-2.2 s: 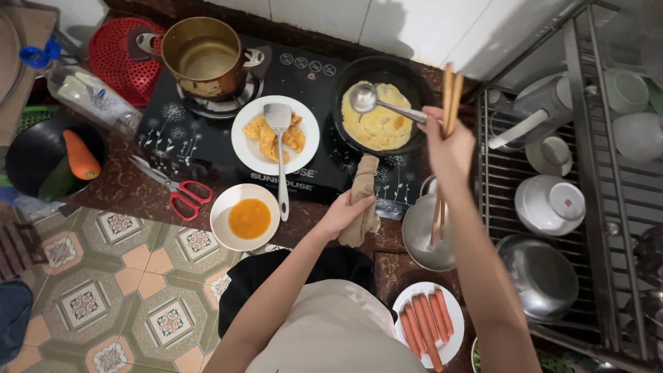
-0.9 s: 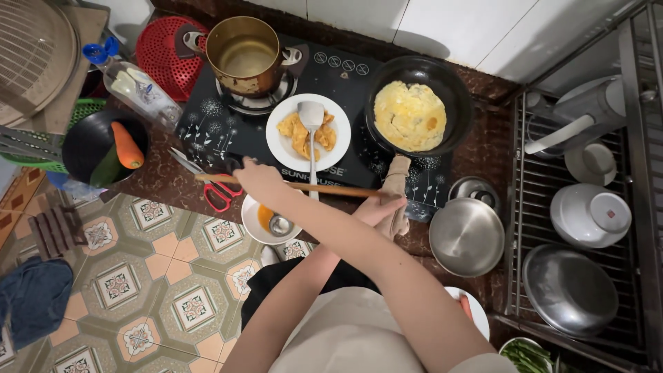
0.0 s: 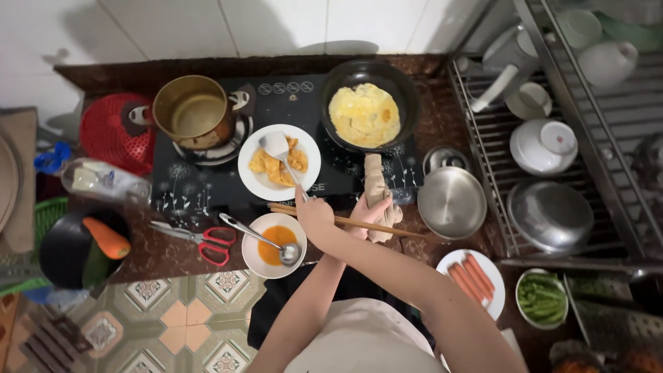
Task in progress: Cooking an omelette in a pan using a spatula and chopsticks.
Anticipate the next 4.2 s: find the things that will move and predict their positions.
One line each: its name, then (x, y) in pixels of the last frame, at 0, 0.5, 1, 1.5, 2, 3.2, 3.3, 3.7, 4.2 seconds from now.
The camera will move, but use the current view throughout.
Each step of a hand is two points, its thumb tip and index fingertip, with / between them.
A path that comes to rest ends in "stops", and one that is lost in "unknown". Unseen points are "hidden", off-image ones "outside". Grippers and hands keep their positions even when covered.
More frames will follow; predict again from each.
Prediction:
long wooden chopsticks: (350, 222) (418, 223) (527, 198) (545, 89) (533, 105) (539, 119) (540, 132) (494, 176) (478, 138)
steel spatula: (289, 169) (349, 137) (438, 142) (421, 132) (406, 123) (418, 96) (417, 107) (398, 136) (394, 97)
beige cloth: (377, 197) (373, 174) (385, 197) stops
yellow omelette: (364, 115) (364, 115) (364, 115) (368, 116) (367, 112) (366, 99) (365, 99) (363, 101) (367, 81)
right hand: (308, 211)/(303, 186) (367, 197)/(370, 160) (472, 173)/(469, 159) (442, 132)/(442, 134) (436, 132)/(435, 134) (438, 104)/(446, 112) (440, 117)/(445, 124) (421, 161)/(414, 144) (412, 119)/(407, 106)

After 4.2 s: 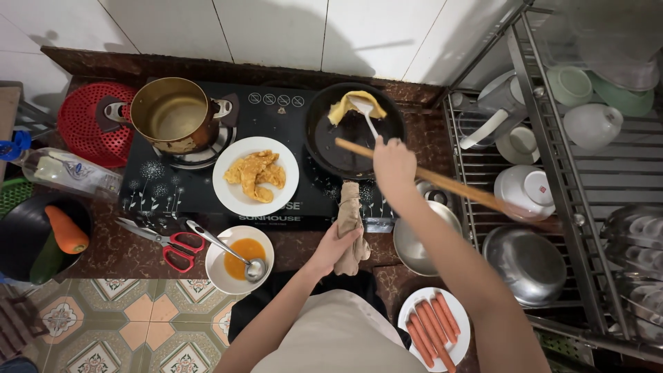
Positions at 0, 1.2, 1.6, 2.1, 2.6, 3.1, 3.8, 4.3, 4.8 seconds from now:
long wooden chopsticks: (448, 183) (464, 182) (446, 216) (415, 173) (418, 143) (415, 131) (410, 142) (413, 158) (428, 178)
steel spatula: (372, 126) (381, 138) (401, 158) (383, 155) (378, 145) (376, 131) (369, 145) (372, 148) (375, 151)
yellow omelette: (355, 104) (349, 126) (350, 124) (345, 121) (325, 128) (323, 126) stops
right hand: (385, 153)/(383, 139) (405, 159)/(394, 147) (418, 179)/(417, 171) (395, 171)/(395, 164) (402, 154)/(396, 150) (397, 142)/(392, 136) (394, 155)/(392, 152) (389, 155)/(391, 164) (400, 162)/(401, 170)

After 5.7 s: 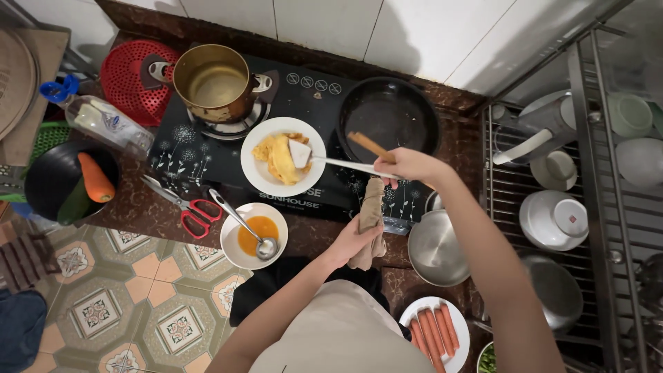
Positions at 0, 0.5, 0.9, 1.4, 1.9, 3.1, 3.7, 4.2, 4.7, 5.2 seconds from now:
small steel ladle: (245, 224) (245, 224) (245, 224) (245, 224) (245, 224) (245, 224) (238, 238) (316, 181) (421, 102) (429, 107)
long wooden chopsticks: (404, 166) (452, 192) (464, 206) (488, 255) (466, 292) (429, 371) (452, 371) (418, 192) (514, 82) (482, 153)
steel spatula: (345, 164) (368, 162) (404, 170) (435, 197) (429, 208) (439, 258) (486, 275) (423, 102) (527, 17) (468, 67)
white bowl: (254, 235) (254, 235) (254, 235) (254, 235) (254, 235) (254, 233) (242, 254) (313, 199) (393, 110) (396, 78)
beige cloth: (371, 221) (372, 220) (367, 218) (365, 216) (369, 216) (328, 237) stops
black frying pan: (387, 125) (394, 125) (395, 123) (393, 127) (414, 107) stops
left hand: (381, 228)/(381, 217) (378, 225)/(379, 221) (368, 221)/(369, 216) (367, 222)/(370, 216) (363, 249)/(366, 227) (237, 250)/(237, 242) (209, 260)/(221, 250) (272, 175)/(291, 171) (368, 74)/(369, 86) (384, 53)/(377, 39)
right hand: (376, 169)/(377, 176) (397, 173)/(401, 182) (437, 201)/(435, 207) (461, 239)/(455, 243) (447, 263)/(440, 263) (418, 341)/(424, 333) (434, 334)/(448, 323) (388, 169)/(414, 165) (470, 73)/(492, 53) (452, 137)/(458, 138)

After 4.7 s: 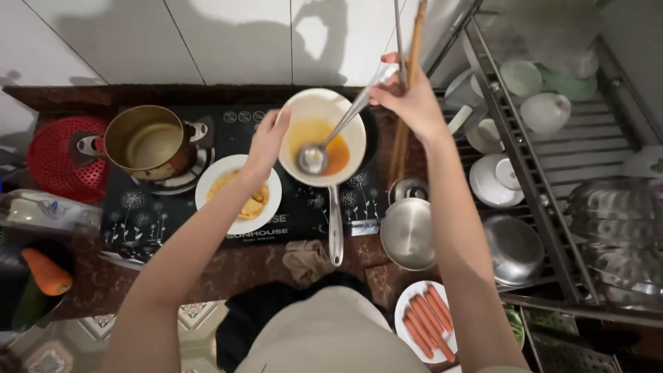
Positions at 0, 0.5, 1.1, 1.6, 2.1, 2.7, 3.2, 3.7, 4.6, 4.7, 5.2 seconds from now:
small steel ladle: (342, 124) (351, 127) (372, 112) (364, 103) (384, 110) (369, 77) (356, 88) (350, 99) (355, 99) (356, 92) (364, 88)
long wooden chopsticks: (408, 93) (405, 156) (418, 153) (408, 139) (431, 156) (414, 130) (407, 136) (403, 148) (398, 156) (404, 156) (413, 154)
steel spatula: (400, 41) (371, 87) (413, 79) (398, 69) (439, 77) (406, 59) (392, 70) (386, 85) (373, 93) (392, 92) (409, 95)
white bowl: (320, 137) (316, 107) (336, 85) (318, 62) (354, 58) (335, 57) (334, 56) (332, 56) (331, 56) (333, 60) (341, 55)
left hand: (287, 111)/(293, 121) (297, 90)/(289, 78) (325, 71)/(314, 51) (311, 57)/(299, 30) (345, 74)/(341, 37) (325, 48)/(309, 21) (322, 50)/(314, 20) (323, 50)/(316, 19) (314, 40)/(307, 19) (321, 44)/(314, 19) (332, 44)/(326, 11)
right hand: (371, 94)/(385, 73) (376, 149)/(382, 148) (395, 137)/(400, 140) (386, 125)/(390, 122) (410, 139)/(415, 143) (392, 119)/(398, 122) (384, 132)/(392, 136) (384, 139)/(392, 143) (383, 143)/(395, 147) (382, 142)/(397, 146) (389, 141)/(405, 147)

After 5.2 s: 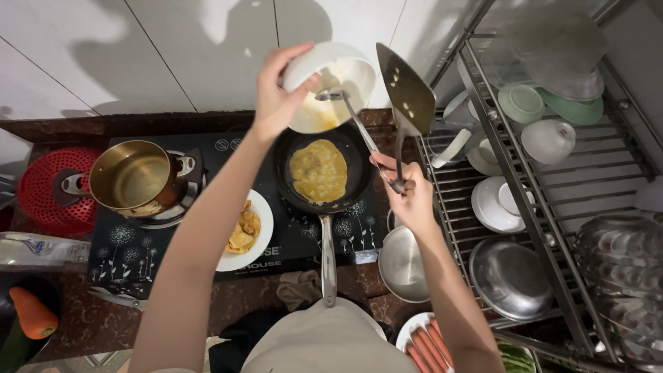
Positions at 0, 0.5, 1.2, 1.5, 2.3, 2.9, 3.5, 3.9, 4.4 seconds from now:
small steel ladle: (355, 117) (357, 124) (379, 154) (352, 146) (201, 297) (152, 327) (142, 312) (133, 313) (129, 319)
long wooden chopsticks: (409, 186) (411, 185) (436, 205) (415, 175) (367, 211) (356, 317) (382, 342) (379, 348) (410, 331)
steel spatula: (402, 124) (407, 120) (478, 131) (429, 107) (323, 127) (364, 249) (387, 236) (389, 249) (393, 232)
white bowl: (327, 87) (323, 97) (298, 123) (302, 151) (157, 326) (122, 353) (109, 331) (99, 330) (103, 331)
left hand: (318, 76)/(310, 44) (315, 88)/(304, 60) (266, 114)/(263, 116) (259, 143)/(265, 148) (106, 360)/(116, 342) outside/(92, 369) (73, 354)/(81, 347) (62, 357)/(76, 349) (276, 343)/(273, 315)
right hand: (383, 173)/(400, 179) (382, 173)/(392, 176) (412, 188)/(415, 182) (394, 156)/(397, 145) (338, 190)/(337, 173) (345, 255)/(357, 233) (366, 301)/(379, 280) (367, 305)/(378, 283) (383, 295)/(391, 275)

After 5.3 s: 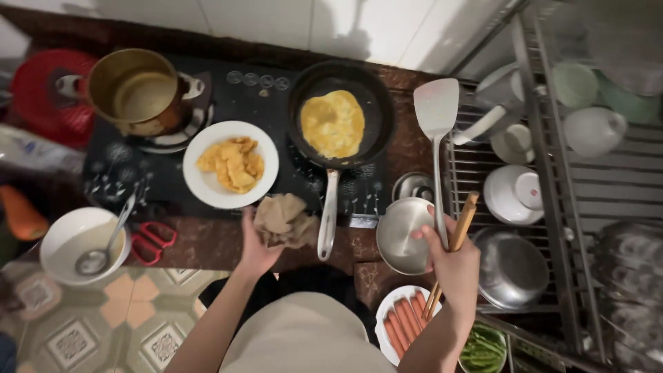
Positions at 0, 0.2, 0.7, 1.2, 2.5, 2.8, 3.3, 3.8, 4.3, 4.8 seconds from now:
long wooden chopsticks: (451, 255) (450, 244) (445, 239) (445, 232) (447, 234) (445, 234) (433, 215) (459, 232) (449, 218) (439, 242)
steel spatula: (437, 161) (428, 157) (419, 154) (422, 149) (422, 151) (420, 150) (393, 164) (358, 171) (345, 168) (343, 177)
beige cloth: (284, 221) (310, 225) (328, 238) (341, 225) (324, 225) (321, 223) (324, 219) (326, 221) (321, 220) (319, 221)
yellow omelette: (331, 124) (331, 124) (331, 124) (337, 127) (337, 127) (337, 123) (341, 125) (334, 126) (315, 119) (316, 120)
left hand: (272, 225)/(257, 203) (296, 217)/(311, 214) (320, 224)/(332, 222) (341, 222)/(348, 218) (333, 233)/(323, 220) (332, 231)/(320, 221) (332, 229)/(323, 217) (333, 229)/(325, 215) (328, 227)/(326, 216) (325, 226)/(324, 218)
right hand: (423, 229)/(430, 212) (423, 220)/(426, 203) (420, 214)/(421, 197) (421, 205)/(422, 190) (421, 208)/(423, 192) (421, 208)/(422, 192) (418, 210)/(417, 193) (388, 200)/(377, 184) (372, 200)/(370, 189) (356, 206)/(361, 201)

